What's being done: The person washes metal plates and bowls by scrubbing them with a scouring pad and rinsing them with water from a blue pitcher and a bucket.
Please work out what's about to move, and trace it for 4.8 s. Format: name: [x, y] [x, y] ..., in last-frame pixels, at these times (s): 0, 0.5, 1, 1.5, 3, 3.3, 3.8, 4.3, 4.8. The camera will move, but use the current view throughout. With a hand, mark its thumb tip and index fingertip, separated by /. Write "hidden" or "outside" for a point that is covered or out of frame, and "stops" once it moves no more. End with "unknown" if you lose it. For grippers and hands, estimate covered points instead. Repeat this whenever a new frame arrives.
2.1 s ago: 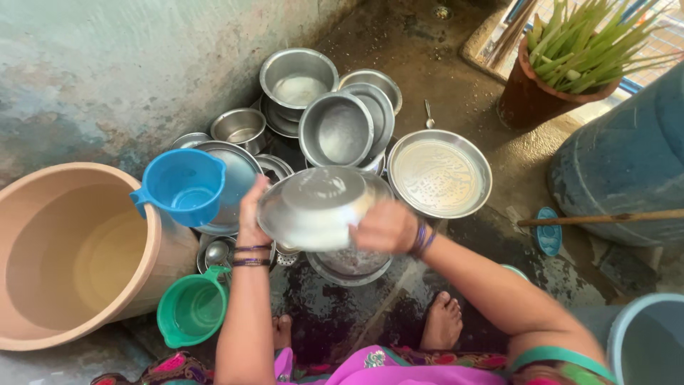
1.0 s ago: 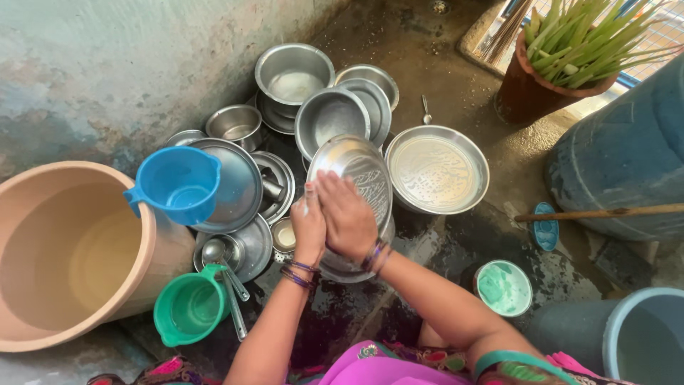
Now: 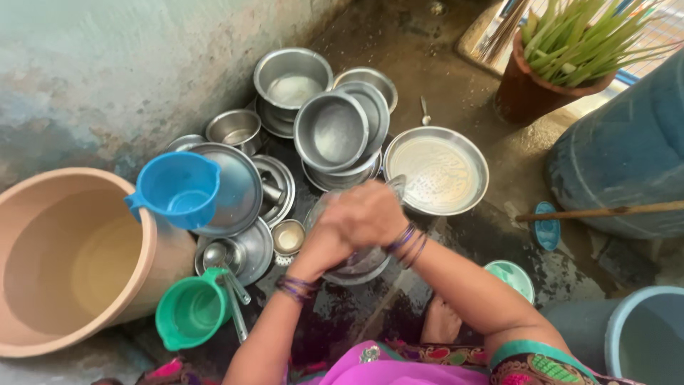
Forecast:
round steel plate with wide rim: [361, 209] [371, 209] [365, 214] [361, 213] [335, 214] [338, 217] [347, 228] [358, 208] [377, 198]
left hand: [373, 235]/[362, 224] [369, 237]/[353, 227] [373, 232]/[362, 221] [365, 228]/[357, 217] [319, 195]/[316, 207] [319, 194]/[320, 210] [343, 229]/[335, 225] [370, 229]/[362, 214] [365, 231]/[358, 214]
right hand: [346, 199]/[345, 194] [400, 139]/[386, 138] [348, 205]/[347, 191] [375, 160]/[365, 166] [343, 183]/[346, 163] [338, 197]/[342, 176] [367, 151]/[347, 147] [342, 195]/[338, 196] [411, 130]/[390, 130]

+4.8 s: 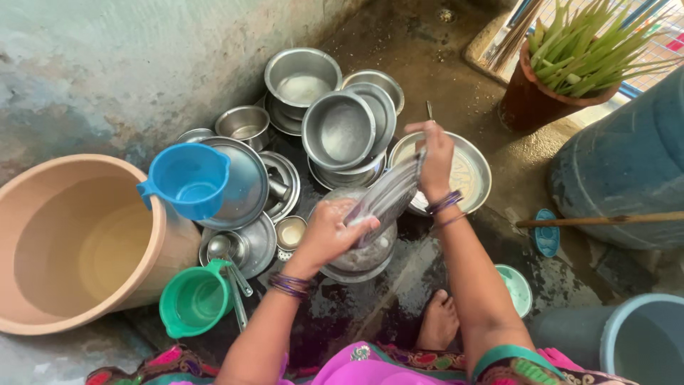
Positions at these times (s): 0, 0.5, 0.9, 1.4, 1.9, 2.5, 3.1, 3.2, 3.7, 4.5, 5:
round steel plate with wide rim: [385, 198] [366, 212] [364, 217] [339, 231] [341, 148] [348, 200] [377, 209] [380, 207] [375, 206] [357, 222] [353, 229]
left hand: [372, 229]/[366, 212] [372, 221]/[362, 214] [372, 222]/[357, 214] [336, 215]/[328, 219] [302, 174]/[300, 167] [316, 192]/[313, 182] [363, 212]/[371, 197] [364, 210]/[365, 198] [362, 205]/[367, 194] [322, 203]/[321, 204] [314, 217]/[314, 222]
right hand: [421, 133]/[400, 132] [364, 170]/[356, 167] [361, 171]/[353, 166] [367, 184]/[365, 183] [404, 181]/[389, 171] [317, 262]/[341, 256] [370, 182]/[380, 189] [413, 147]/[411, 162] [411, 153]/[406, 163] [407, 170]/[404, 179] [353, 234]/[354, 202]

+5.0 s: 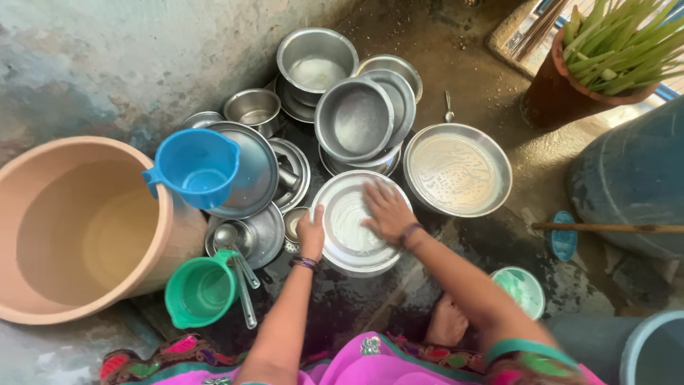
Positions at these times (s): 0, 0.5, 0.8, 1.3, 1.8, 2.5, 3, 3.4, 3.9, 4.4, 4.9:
round steel plate with wide rim: [360, 220] [358, 224] [362, 222] [366, 223] [366, 223] [418, 238] [422, 217] [405, 185] [359, 190] [373, 198] [375, 201]
left hand: [321, 205]/[320, 210] [321, 205]/[319, 211] [322, 203]/[322, 206] [327, 205]/[324, 208] [328, 207]/[325, 210] [380, 248]/[383, 214] [393, 246]/[390, 208] [377, 218]/[374, 203] [299, 165]/[314, 167] [331, 178]/[349, 178] [351, 181]/[359, 181]
right hand: [361, 226]/[364, 192] [372, 244]/[378, 206] [338, 251]/[337, 213] [354, 239]/[357, 202] [360, 233]/[366, 190] [355, 213]/[361, 208] [421, 148]/[419, 149] [444, 136]/[442, 138] [357, 255]/[370, 244] [397, 162]/[397, 138] [377, 180]/[376, 149]

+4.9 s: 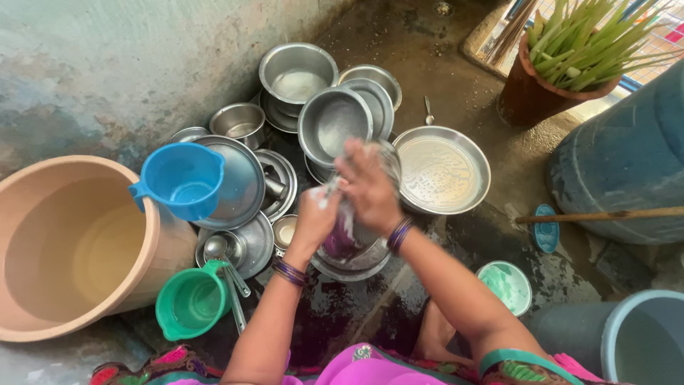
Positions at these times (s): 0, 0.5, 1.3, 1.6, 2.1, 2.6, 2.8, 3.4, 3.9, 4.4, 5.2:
round steel plate with wide rim: [358, 203] [373, 202] [367, 161] [384, 160] [371, 158] [366, 161] [364, 159] [363, 191] [348, 212] stops
shallow steel tray plate: [441, 170] [441, 170] [441, 170] [441, 170] [441, 170] [436, 160] [446, 165] [388, 228] [347, 216] stops
blue plastic pitcher: [181, 180] [181, 180] [181, 180] [181, 180] [181, 180] [181, 180] [181, 180] [181, 180] [181, 180] [181, 180] [171, 192]
small tub of green dish soap: [506, 288] [506, 288] [506, 288] [506, 288] [506, 288] [506, 288] [506, 288] [506, 288] [506, 288] [492, 301] [471, 354]
grey-green scouring pad: hidden hidden hidden hidden [500, 286] [497, 311] [496, 322] [493, 356] stops
left hand: [334, 185]/[342, 185] [354, 215]/[354, 208] [354, 180]/[352, 172] [383, 192]/[381, 187] [380, 189]/[372, 187] [377, 188]/[372, 180] [374, 187]/[368, 180] [379, 223]/[376, 219] [369, 271]/[362, 249] [347, 218]/[332, 210] [220, 205]/[202, 190]
right hand: [356, 182]/[354, 153] [397, 147]/[410, 149] [423, 161]/[401, 159] [362, 216]/[356, 220] [492, 270]/[498, 268] [456, 192]/[465, 190] [473, 192]/[479, 191] [414, 202]/[417, 199] [442, 210]/[440, 209] [465, 284]/[481, 289] [461, 283]/[474, 288]

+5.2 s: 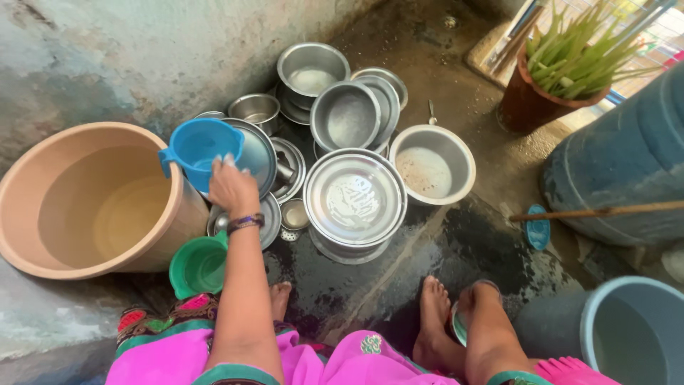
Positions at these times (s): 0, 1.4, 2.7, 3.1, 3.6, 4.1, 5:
blue plastic pitcher: [205, 152] [338, 131] [460, 175] [567, 184] [523, 209] [546, 155] [411, 157]
grey-blue plastic bucket: [620, 332] [640, 347] [559, 210] stops
small tub of green dish soap: [466, 321] [482, 334] stops
left hand: [247, 170]/[232, 154] [348, 152]/[347, 143] [439, 206]/[459, 201] [382, 185]/[380, 169] [370, 193]/[367, 184] [379, 182]/[380, 178] [363, 179]/[360, 183]
right hand: [460, 270]/[473, 277] [611, 277]/[660, 280] [491, 169]/[487, 151] [602, 177]/[603, 156] [544, 199]/[533, 182] [594, 147]/[593, 118] [437, 141]/[430, 121]

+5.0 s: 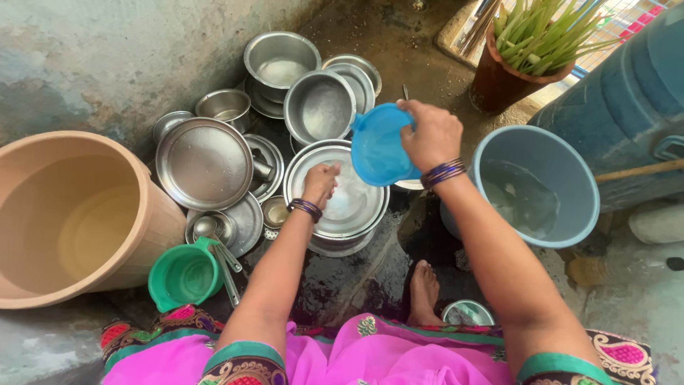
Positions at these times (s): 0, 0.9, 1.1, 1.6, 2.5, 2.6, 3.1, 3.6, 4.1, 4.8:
round steel plate with wide rim: [337, 189] [337, 189] [337, 189] [337, 189] [337, 181] [337, 185] [339, 185] [336, 188] [323, 182] [325, 181]
blue plastic pitcher: [385, 144] [482, 209] [500, 198] [461, 218] [449, 208] stops
left hand: [339, 171]/[336, 175] [317, 175]/[313, 174] [315, 171]/[312, 171] [305, 172]/[299, 169] [294, 183]/[287, 166] [294, 183]/[287, 168] [297, 179]/[289, 168] [300, 185]/[286, 186] [280, 170]/[275, 175] [273, 164]/[278, 165]
right hand: [408, 126]/[401, 107] [516, 222]/[527, 201] [529, 223]/[547, 204] [482, 245]/[495, 230] [307, 195]/[305, 170] [323, 166]/[336, 141] [298, 208]/[295, 181] [320, 181]/[327, 158] [302, 172]/[308, 145] [306, 160]/[300, 131]

